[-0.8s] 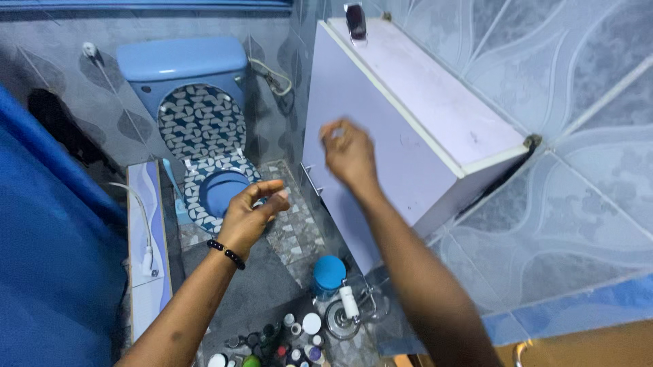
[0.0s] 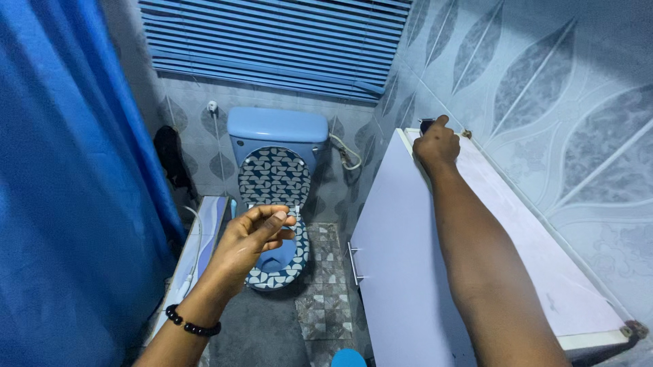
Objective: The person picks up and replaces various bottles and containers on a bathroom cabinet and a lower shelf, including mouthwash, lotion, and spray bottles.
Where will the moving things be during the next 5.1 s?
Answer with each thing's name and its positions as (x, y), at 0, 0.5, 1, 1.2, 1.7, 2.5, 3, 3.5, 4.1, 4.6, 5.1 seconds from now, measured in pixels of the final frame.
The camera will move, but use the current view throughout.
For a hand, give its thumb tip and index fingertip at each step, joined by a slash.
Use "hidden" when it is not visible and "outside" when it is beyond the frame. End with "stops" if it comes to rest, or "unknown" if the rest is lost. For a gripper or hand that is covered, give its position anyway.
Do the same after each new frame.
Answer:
dark maroon bottle with black top: (426, 127) (336, 158) (231, 319) outside outside outside outside outside outside outside outside
left hand: (280, 214)/(288, 212) (280, 232)/(291, 231) (231, 285)/(256, 287) (230, 322)/(256, 325) outside outside outside outside outside outside outside
right hand: (423, 140)/(446, 122) (352, 154)/(338, 154) (255, 337)/(258, 286) outside/(262, 319) outside outside outside outside outside outside outside

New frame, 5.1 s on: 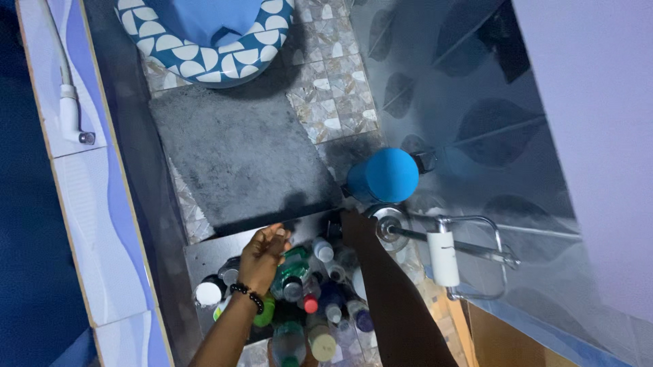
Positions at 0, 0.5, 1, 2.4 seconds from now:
dark maroon bottle with black top: (335, 225) (328, 233) (340, 242) hidden
left hand: (282, 233)/(284, 227) (288, 231)/(290, 227) (180, 149)/(292, 156) unknown
right hand: (344, 234)/(346, 217) (340, 254)/(339, 230) (343, 209)/(346, 193) unknown

